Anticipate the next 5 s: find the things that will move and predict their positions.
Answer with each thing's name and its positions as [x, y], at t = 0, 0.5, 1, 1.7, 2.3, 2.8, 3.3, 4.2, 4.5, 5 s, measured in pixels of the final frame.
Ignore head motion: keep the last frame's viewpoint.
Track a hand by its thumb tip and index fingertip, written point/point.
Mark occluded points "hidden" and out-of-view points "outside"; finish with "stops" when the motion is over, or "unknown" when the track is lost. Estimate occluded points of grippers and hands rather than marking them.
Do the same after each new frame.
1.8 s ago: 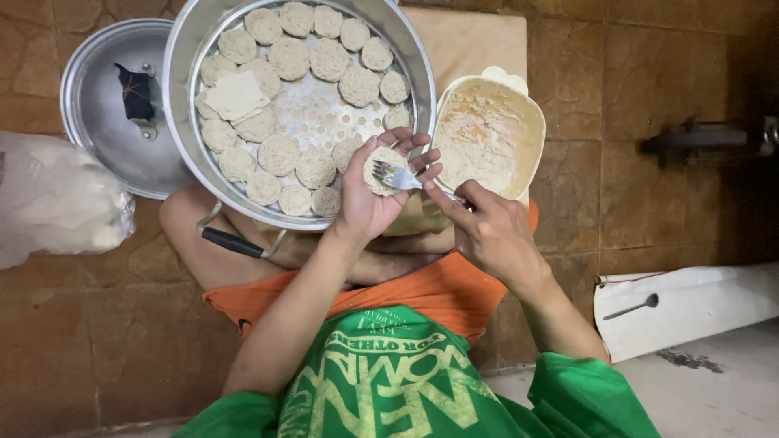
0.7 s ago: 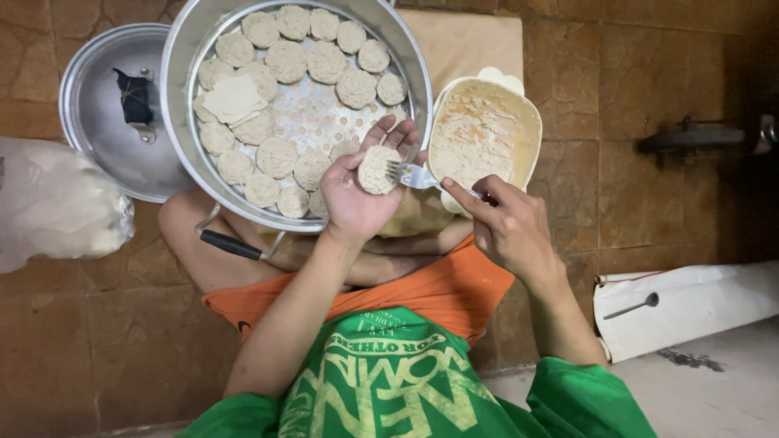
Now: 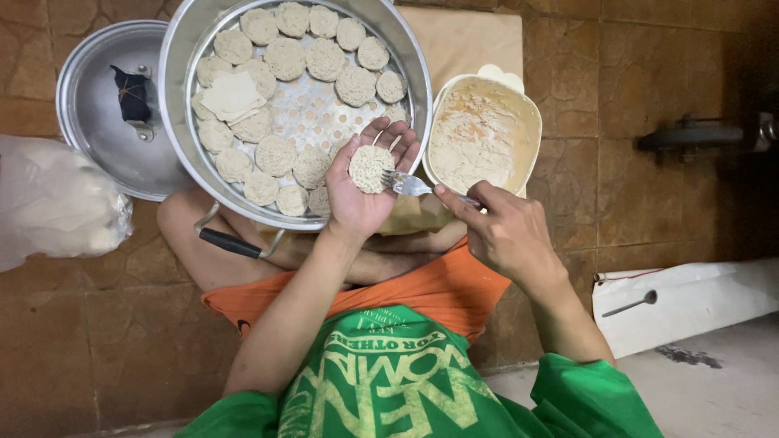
metal fork: [431, 190] [437, 190] [424, 189] [442, 183] [408, 183] [434, 178] [425, 179] [430, 176] [432, 183] [410, 184]
left hand: [358, 137]/[384, 120] [355, 135]/[384, 121] [357, 135]/[389, 121] [359, 148]/[404, 116] [370, 140]/[401, 122] [360, 145]/[390, 110] [370, 142]/[396, 120] [358, 137]/[402, 114] [373, 141]/[399, 121] [368, 138]/[398, 123]
right hand: [480, 209]/[437, 196] [489, 205]/[448, 195] [468, 206]/[436, 198] [488, 200]/[450, 188] [455, 212]/[417, 194] [474, 201]/[443, 184] [466, 204]/[433, 187] [473, 199]/[440, 183] [474, 204]/[442, 190] [454, 211]/[419, 195]

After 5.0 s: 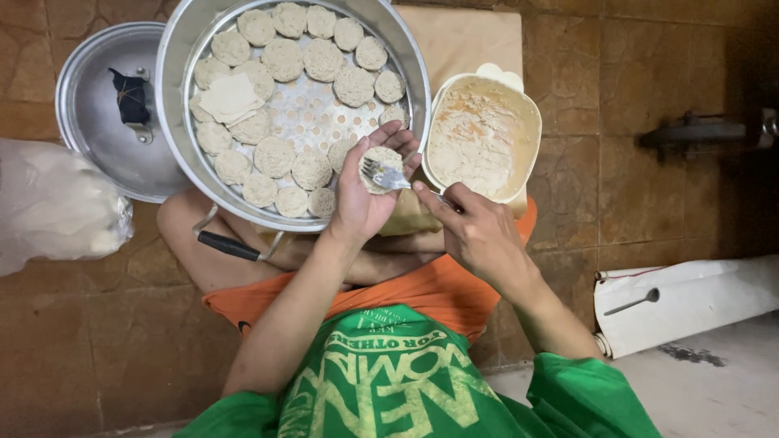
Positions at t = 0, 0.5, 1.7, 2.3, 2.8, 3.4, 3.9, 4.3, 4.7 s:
metal fork: [409, 185] [408, 184] [484, 163] [498, 140] [485, 143] [484, 148] [490, 149] [434, 166] [421, 178]
left hand: [366, 139]/[397, 123] [362, 137]/[396, 124] [347, 139]/[372, 110] [354, 137]/[382, 118] [350, 134]/[381, 117] [350, 134]/[383, 116] [351, 134]/[383, 112] [351, 133]/[391, 113] [363, 135]/[393, 117]
right hand: [453, 211]/[418, 196] [453, 207]/[417, 191] [523, 187]/[494, 170] [514, 150]/[511, 150] [496, 154]/[502, 162] [494, 155]/[500, 169] [509, 160]/[495, 151] [473, 190]/[445, 169] [464, 188]/[427, 178]

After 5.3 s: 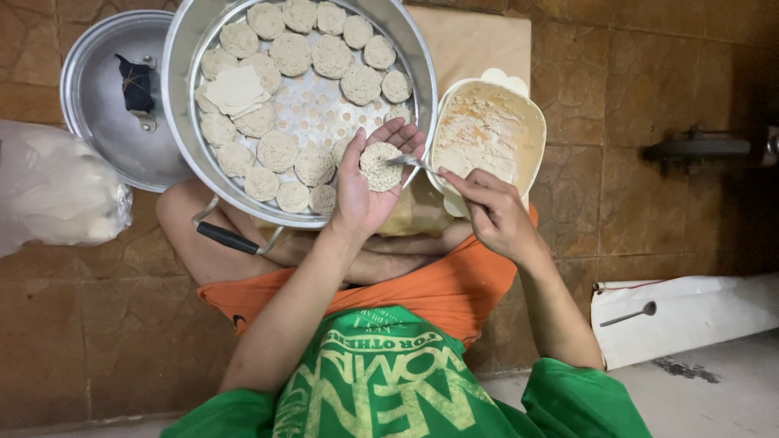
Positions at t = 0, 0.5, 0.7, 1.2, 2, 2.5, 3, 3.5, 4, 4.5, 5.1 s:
metal fork: [432, 172] [422, 183] [430, 179] [426, 179] [429, 183] [424, 185] [433, 176] [428, 180] [436, 177] [433, 178] [408, 185]
left hand: [364, 130]/[401, 120] [369, 133]/[401, 122] [369, 133]/[403, 124] [368, 133]/[403, 123] [367, 131]/[401, 122] [364, 131]/[398, 122] [366, 134]/[397, 122] [366, 133]/[396, 121] [365, 134]/[392, 117] [369, 137]/[392, 117] [347, 132]/[390, 117]
right hand: [471, 195]/[442, 175] [467, 199]/[430, 185] [479, 194]/[437, 180] [472, 199]/[436, 187] [475, 203]/[437, 189] [467, 205]/[430, 190] [479, 198]/[442, 182] [475, 196]/[438, 186] [488, 198]/[446, 181] [478, 198]/[441, 183] [456, 203]/[418, 190]

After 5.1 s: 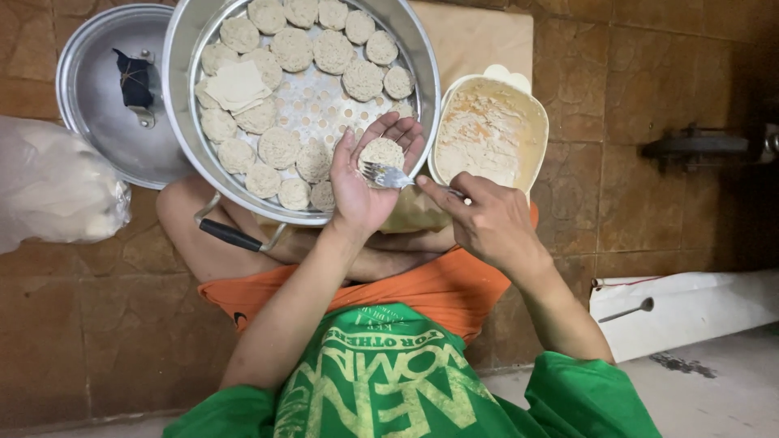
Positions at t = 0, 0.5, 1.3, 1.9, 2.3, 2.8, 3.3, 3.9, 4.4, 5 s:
metal fork: [413, 181] [416, 180] [438, 176] [413, 186] [432, 184] [428, 181] [425, 184] stops
left hand: [351, 128]/[393, 113] [346, 128]/[392, 112] [343, 131]/[390, 101] [330, 131]/[385, 108] [363, 135]/[385, 104] stops
right hand: [461, 199]/[422, 187] [465, 197]/[424, 183] [488, 192]/[447, 178] [462, 198]/[421, 187] [477, 196]/[443, 187] [469, 205]/[435, 186] [467, 207]/[436, 189] [468, 198]/[433, 186] stops

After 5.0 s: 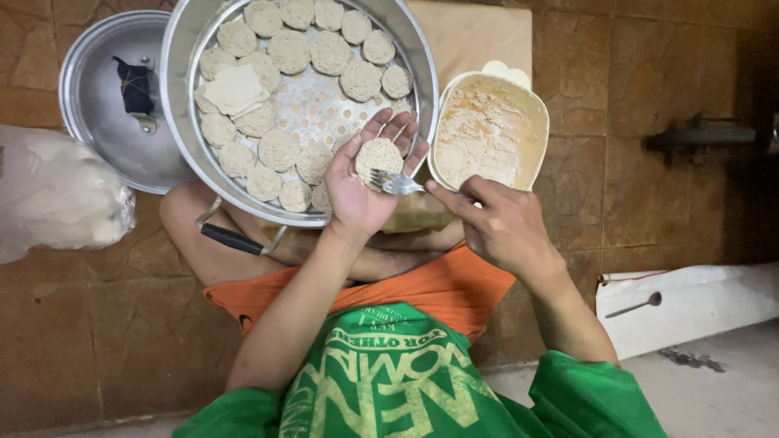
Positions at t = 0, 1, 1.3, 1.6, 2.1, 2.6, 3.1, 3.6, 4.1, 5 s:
metal fork: [421, 187] [429, 180] [435, 179] [445, 169] [443, 187] [437, 191] [439, 195] [441, 197] [508, 157] [491, 132]
right hand: [471, 201]/[431, 191] [477, 198]/[439, 186] [487, 193]/[447, 180] [497, 184]/[456, 173] [492, 203]/[453, 191] [486, 209]/[446, 194] [485, 215]/[448, 200] [489, 216]/[450, 201] [533, 168]/[526, 169] [505, 147]/[511, 152]

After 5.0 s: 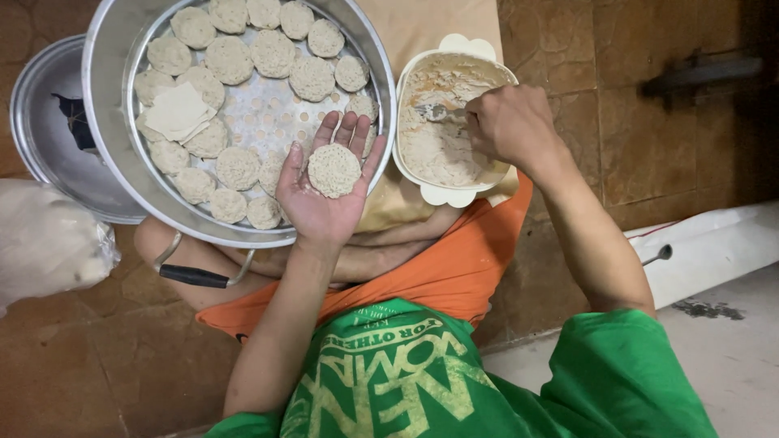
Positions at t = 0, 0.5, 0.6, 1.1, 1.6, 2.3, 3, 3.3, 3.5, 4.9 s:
metal fork: [460, 112] [456, 119] [457, 120] [466, 116] [458, 128] [390, 167] [403, 169] [395, 189] [396, 190] [404, 189]
left hand: [297, 146]/[332, 115] [294, 143]/[331, 110] [295, 143]/[332, 111] [293, 145]/[331, 113] [295, 144]/[332, 111] [310, 143]/[339, 110] [305, 137]/[342, 113] [314, 140]/[344, 113] [317, 139]/[347, 113] [308, 139]/[332, 117]
right hand: [477, 126]/[484, 130] [470, 130]/[468, 141] [472, 131]/[472, 142] [485, 126]/[492, 133] [471, 134]/[467, 135] [437, 179]/[401, 168] [455, 177]/[420, 171] [448, 202]/[409, 193] [453, 206]/[407, 194] [463, 202]/[419, 195]

